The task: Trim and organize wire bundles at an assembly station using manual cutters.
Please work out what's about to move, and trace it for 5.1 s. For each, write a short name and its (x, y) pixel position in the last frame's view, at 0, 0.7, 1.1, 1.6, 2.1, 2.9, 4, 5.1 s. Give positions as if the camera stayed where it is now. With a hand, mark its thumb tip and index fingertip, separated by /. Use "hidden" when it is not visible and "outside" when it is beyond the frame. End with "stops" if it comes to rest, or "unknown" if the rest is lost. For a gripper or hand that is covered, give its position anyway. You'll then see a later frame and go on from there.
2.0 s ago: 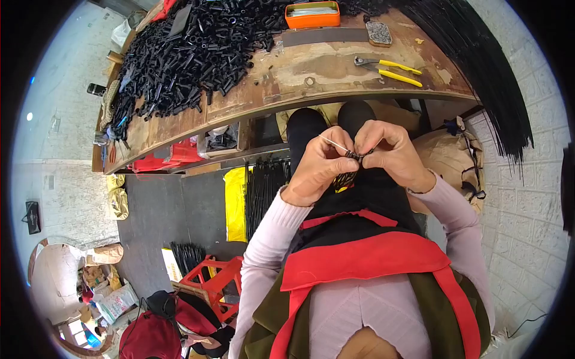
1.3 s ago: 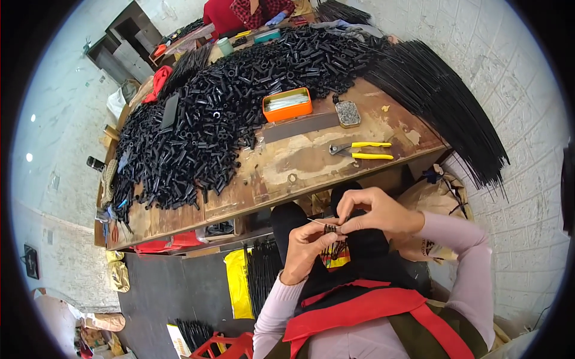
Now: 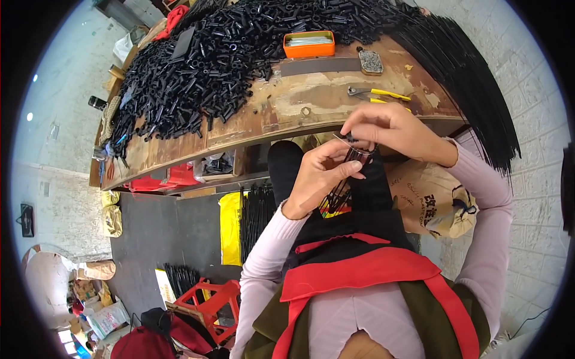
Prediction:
black umbrella rib bundle: (341, 186) (345, 195) (346, 197) (357, 191) (371, 190) (355, 189) (311, 178) (323, 140)
round black plastic cap: (350, 137) (374, 156) (372, 166) (382, 166) (405, 166) hidden (287, 135) (310, 78)
thin silver wire: (343, 141) (351, 144) (351, 145) (354, 149) (374, 153) hidden (306, 135) (319, 118)
left hand: (358, 164)/(362, 146) (367, 171)/(373, 153) (366, 174)/(372, 162) (374, 173)/(374, 161) (381, 171)/(387, 164) (368, 168)/(356, 154) (298, 142)/(294, 121) (317, 113)/(319, 110)
right hand: (356, 134)/(347, 136) (379, 143)/(375, 141) (383, 155)/(380, 151) (385, 165)/(387, 154) (401, 172)/(407, 159) (364, 160)/(369, 144) (313, 179)/(314, 174) (384, 108)/(386, 91)

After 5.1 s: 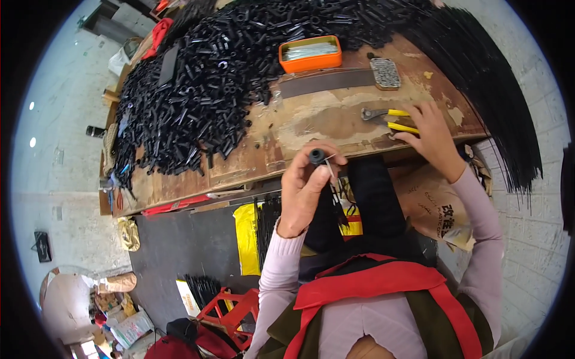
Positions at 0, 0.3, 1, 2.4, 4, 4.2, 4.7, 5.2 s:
black umbrella rib bundle: (337, 196) (339, 215) (342, 257) (349, 260) (350, 243) (333, 221) (338, 196) (347, 237)
yellow-handled cutters: (391, 119) (395, 110) (377, 249) (392, 266) (386, 248) (397, 147) (385, 66) (393, 51)
round black plastic cap: (317, 156) (321, 183) (328, 227) (339, 238) (338, 227) (300, 186) (317, 171) (337, 214)
thin silver wire: (331, 168) (339, 186) (344, 224) hidden hidden hidden hidden hidden
left hand: (329, 166)/(330, 154) (340, 191)/(331, 175) (347, 236)/(350, 205) (361, 256)/(369, 223) (355, 235)/(351, 225) (318, 193)/(325, 165) (327, 177)/(338, 156) (353, 222)/(359, 198)
right hand: (404, 132)/(406, 111) (407, 124)/(408, 115) (400, 211)/(369, 197) (411, 254)/(404, 232) (387, 248)/(400, 243) (400, 145)/(402, 136) (390, 79)/(390, 73) (383, 59)/(389, 63)

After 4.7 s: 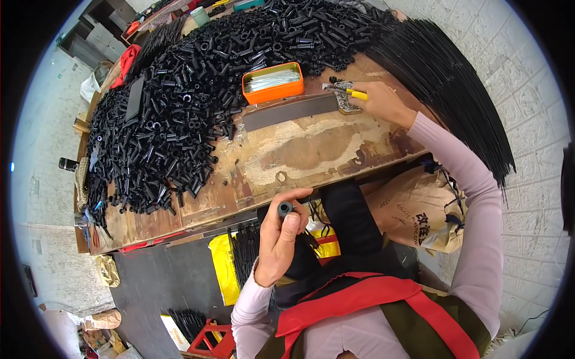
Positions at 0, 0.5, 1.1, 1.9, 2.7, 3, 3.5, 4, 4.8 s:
black umbrella rib bundle: (308, 232) (322, 269) (323, 279) (316, 270) (318, 296) (319, 296) (314, 294) (319, 290) (322, 295)
yellow-handled cutters: (348, 91) (354, 71) (343, 82) (372, 131) (356, 226) (359, 226) (349, 230) (359, 252) (362, 267)
round black plastic cap: (285, 209) (310, 249) (313, 258) (306, 244) (312, 269) (314, 267) (306, 261) (315, 263) (315, 276)
left hand: (296, 216)/(305, 191) (326, 256)/(330, 230) (326, 264)/(330, 241) (308, 250)/(323, 223) (306, 282)/(324, 237) (309, 280)/(327, 236) (295, 273)/(318, 228) (307, 274)/(328, 260) (315, 289)/(333, 266)
right hand: (353, 101)/(353, 95) (345, 82)/(352, 85) (352, 95)/(354, 89) (360, 140)/(354, 143) (331, 272)/(329, 264) (333, 272)/(330, 264) (336, 261)/(335, 253) (362, 279)/(349, 260) (364, 293)/(357, 289)

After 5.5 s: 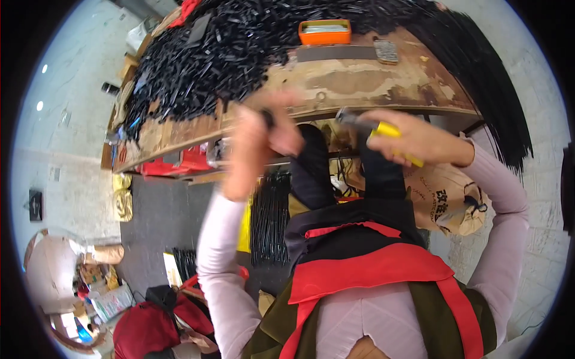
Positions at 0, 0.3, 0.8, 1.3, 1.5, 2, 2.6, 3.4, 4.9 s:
black umbrella rib bundle: (298, 166) (182, 188) hidden hidden hidden hidden hidden hidden hidden
black umbrella rib bundle: hidden hidden hidden hidden hidden (503, 89) (509, 77) (441, 1) (316, 6)
yellow-handled cutters: (377, 130) (395, 74) (400, 83) stops
left hand: (232, 108)/(288, 99) (79, 107)/(103, 76) (279, 184)/(269, 175) (273, 146)/(277, 139) (301, 151)/(307, 143) (328, 151)/(334, 144) (325, 160)/(332, 154) (354, 97)/(365, 91) (320, 73)/(327, 77)
right hand: (378, 145)/(367, 126) (400, 82)/(395, 65) (406, 109)/(405, 103) (457, 45)/(462, 45) (461, 43)/(463, 42) (494, 69)/(495, 66) (499, 58)/(502, 61) outside outside

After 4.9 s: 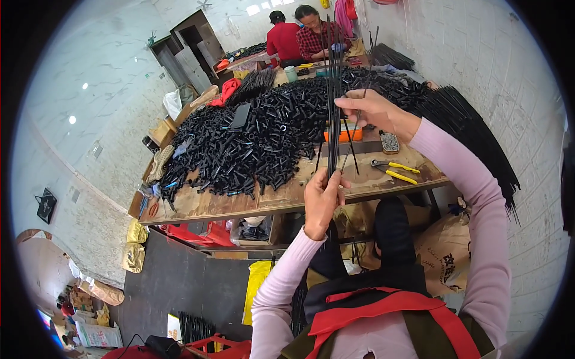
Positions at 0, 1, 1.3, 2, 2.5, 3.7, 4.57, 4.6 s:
black umbrella rib bundle: (333, 121) (311, 127) (341, 129) (363, 159) (364, 169) (348, 173) (350, 155) (350, 155)
left hand: (337, 172)/(342, 175) (329, 169)/(332, 174) (345, 183)/(351, 185) (360, 160)/(376, 160) (361, 173)/(377, 175) (319, 138)/(330, 138) (348, 176)/(351, 167) (348, 176)/(351, 167)
right hand: (338, 101)/(346, 109) (341, 105)/(357, 111) (345, 67)/(340, 79) (346, 91)/(332, 99) (355, 131)/(340, 133) (347, 204)/(341, 202) (364, 167)/(363, 166) (365, 161)/(364, 160)

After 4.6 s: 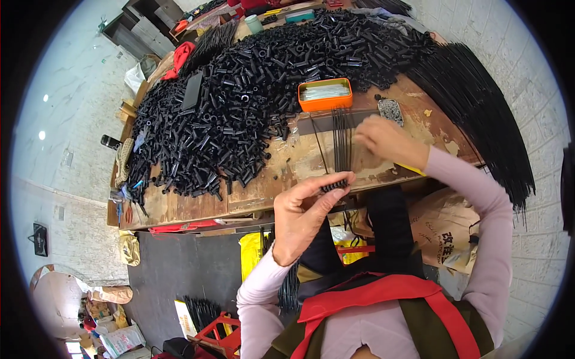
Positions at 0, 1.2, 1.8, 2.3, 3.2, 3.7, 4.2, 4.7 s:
black umbrella rib bundle: (341, 157) (333, 189) (337, 189) (334, 194) (341, 157) stops
thin silver wire: hidden hidden (343, 167) (347, 160) (369, 199) (364, 223) (362, 222) (360, 221)
left hand: (340, 192)/(344, 177) (332, 165)/(334, 149) (336, 170)/(340, 154) (331, 171)/(335, 156) (349, 200)/(355, 171) (338, 198)/(359, 168) unknown
right hand: (360, 142)/(358, 139) (376, 162)/(347, 154) (366, 167)/(348, 157) (383, 163)/(366, 153) (342, 93)/(341, 91) (335, 87)/(334, 87) (367, 114)/(358, 110) (363, 116)/(349, 108)

